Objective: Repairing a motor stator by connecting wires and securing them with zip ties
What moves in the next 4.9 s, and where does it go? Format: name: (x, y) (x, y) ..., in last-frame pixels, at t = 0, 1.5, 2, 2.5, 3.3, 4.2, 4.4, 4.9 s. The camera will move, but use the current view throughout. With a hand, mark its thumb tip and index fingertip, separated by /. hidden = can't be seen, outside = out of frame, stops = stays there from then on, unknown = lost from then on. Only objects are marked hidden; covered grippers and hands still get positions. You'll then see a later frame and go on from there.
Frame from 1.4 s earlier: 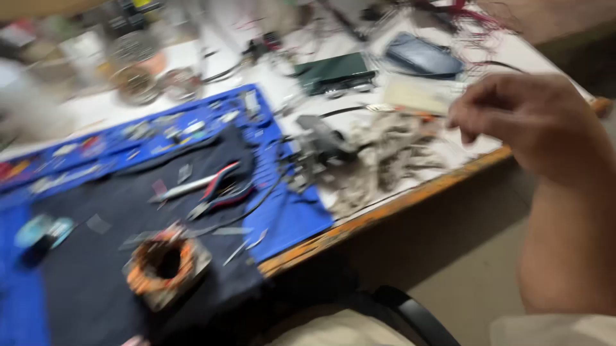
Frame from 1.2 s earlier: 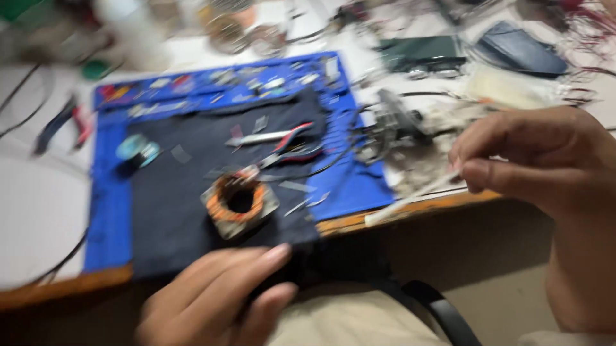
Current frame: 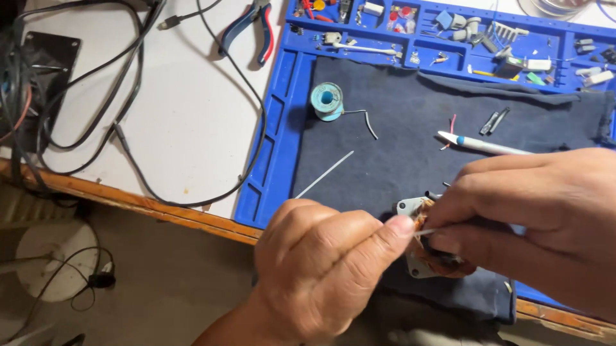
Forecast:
motor stator with copper windings: (438, 240) (438, 240) (438, 240) (438, 240) (453, 230) (465, 238) (470, 240) (456, 246)
white zip tie: (422, 233) (444, 252) (439, 236) (437, 234) (446, 227) (447, 174) (442, 169) (451, 204)
left hand: (400, 240)/(398, 219) (428, 303)/(436, 298) (431, 277)/(436, 271) (435, 270)/(441, 259) (468, 247)/(457, 241) (467, 240)/(475, 231) (476, 234)/(482, 224) (461, 209)/(454, 207)
right hand: (460, 217)/(449, 196) (536, 124)/(530, 99) unknown

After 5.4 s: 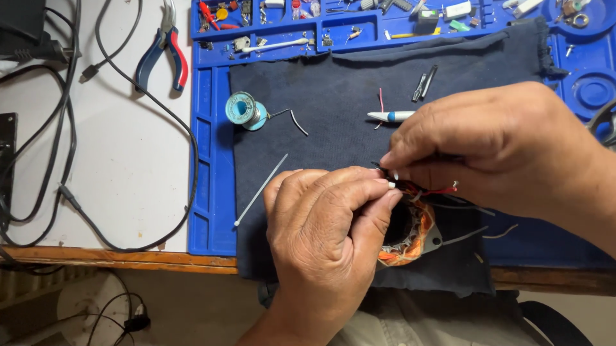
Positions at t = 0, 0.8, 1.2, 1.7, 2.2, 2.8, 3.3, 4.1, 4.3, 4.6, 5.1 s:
white zip tie: (393, 183) (393, 182) (392, 182) (391, 184) (390, 179) (386, 177) (386, 177) (387, 171) (387, 168) (379, 163) (385, 167)
left hand: (393, 186)/(385, 192) (393, 185)/(386, 195) (393, 185)/(384, 193) (390, 183)/(383, 192) (388, 178)/(383, 189) (385, 180)/(380, 191) (384, 181)/(378, 188) (380, 177)/(381, 184) (381, 175)/(379, 178) (376, 173)/(378, 184) (378, 167)/(373, 194)
right hand: (397, 179)/(392, 165) (383, 169)/(406, 162) (387, 178)/(397, 166) (393, 185)/(389, 172) (391, 179)/(386, 165) (386, 176)/(397, 159) (384, 175)/(395, 162) (396, 173)/(398, 146) (394, 173)/(391, 150) (393, 160)/(398, 148) (416, 146)/(396, 136)

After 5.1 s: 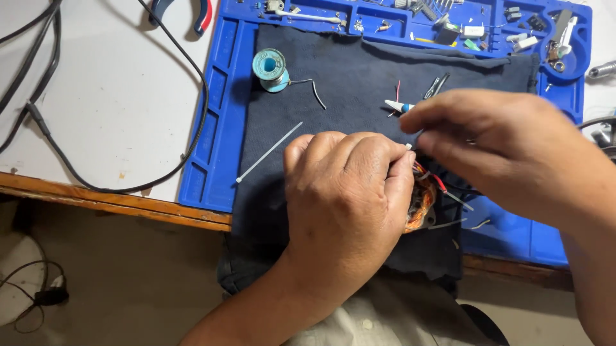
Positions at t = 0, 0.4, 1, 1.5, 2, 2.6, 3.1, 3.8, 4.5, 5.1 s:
motor stator with copper windings: (420, 197) (412, 204) (411, 208) (417, 208) (413, 209) (414, 208) (410, 207) stops
white zip tie: (408, 147) (404, 151) (404, 155) (406, 154) (402, 151) (410, 144) (408, 150) (407, 160) (411, 161) (407, 157)
left hand: (399, 147)/(394, 169) (402, 157)/(400, 166) (407, 160)/(402, 162) (405, 159)/(404, 168) (411, 159)/(406, 162) (405, 160)/(409, 153) (407, 162)/(414, 152) (395, 172)/(402, 153) (397, 167)/(400, 158) (398, 165)/(397, 163)
right hand: (426, 140)/(407, 128) (405, 161)/(395, 156) (403, 164)/(401, 159) (407, 160)/(407, 156) (406, 153)/(407, 155) (411, 153)/(422, 145) (417, 148)/(426, 145) (451, 169)/(427, 144) (414, 179)/(411, 167) (418, 170)/(419, 163)

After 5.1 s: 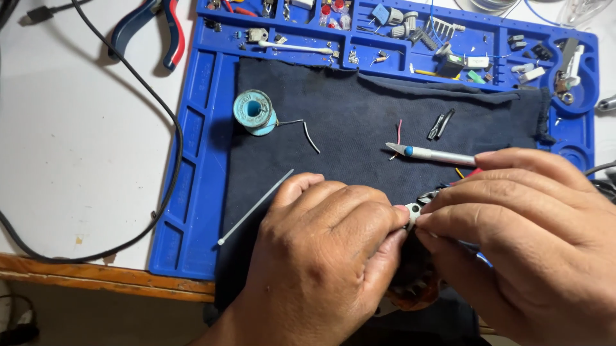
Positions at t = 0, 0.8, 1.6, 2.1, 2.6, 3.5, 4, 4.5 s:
motor stator with copper windings: (414, 277) (415, 274) (412, 270) (396, 272) (390, 275) (393, 281) (390, 256) (393, 253)
white zip tie: (412, 221) (411, 223) (408, 224) (398, 228) (431, 251) (414, 244) (453, 219) (453, 219)
left hand: (401, 226)/(400, 225) (406, 227)/(402, 234) (388, 238)/(397, 218) (382, 244)/(386, 223) (385, 240)/(413, 231) (389, 246)/(423, 235) (399, 256)/(425, 203) (345, 257)/(343, 216)
right hand: (425, 233)/(425, 224) (404, 189)/(419, 204) (399, 190)/(407, 201) (400, 200)/(403, 216) (446, 216)/(450, 233) (398, 233)/(417, 235) (464, 204)/(439, 195) (581, 240)/(571, 212)

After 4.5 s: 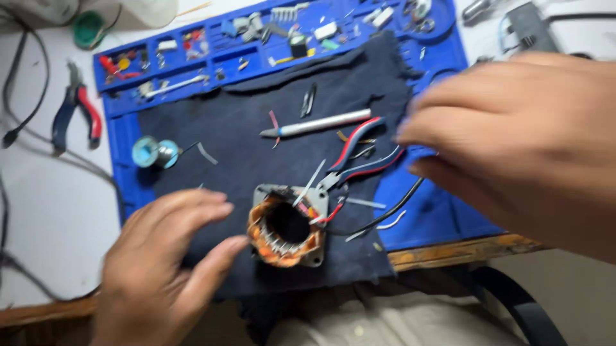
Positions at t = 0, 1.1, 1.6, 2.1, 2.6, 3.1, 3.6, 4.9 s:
motor stator with copper windings: (287, 228) (314, 217) (313, 213) (315, 216) (312, 214) (323, 219) (334, 209) (328, 208)
red and blue side cutters: (358, 157) hidden hidden (346, 142) (329, 137) stops
left hand: (242, 244)/(226, 212) (346, 235)/(284, 173) (335, 224)/(286, 171) (344, 226)/(281, 170) (356, 260)/(268, 167) (283, 191)/(281, 190) (288, 179)/(292, 184) (285, 183)/(293, 171)

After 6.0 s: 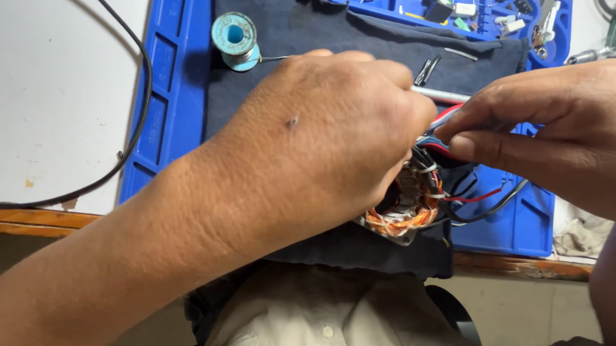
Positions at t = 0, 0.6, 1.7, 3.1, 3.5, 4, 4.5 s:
motor stator with copper windings: (404, 197) (428, 208) (413, 201) (432, 207) (431, 201) (404, 202) (392, 205)
red and blue side cutters: (438, 133) (438, 133) (438, 133) (423, 140) (418, 140) (434, 134) (463, 123)
left hand: (402, 147)/(388, 140) (457, 137)/(409, 171) (443, 152)/(436, 153) (429, 168)/(434, 168) (438, 164)/(435, 163) (410, 174)/(428, 150) (407, 176)/(412, 167)
right hand: (450, 143)/(443, 134) (435, 168)/(422, 176) (416, 179)/(402, 189) (430, 156)/(445, 170) (423, 155)/(443, 166) (437, 141)/(431, 127) (480, 176)/(422, 179)

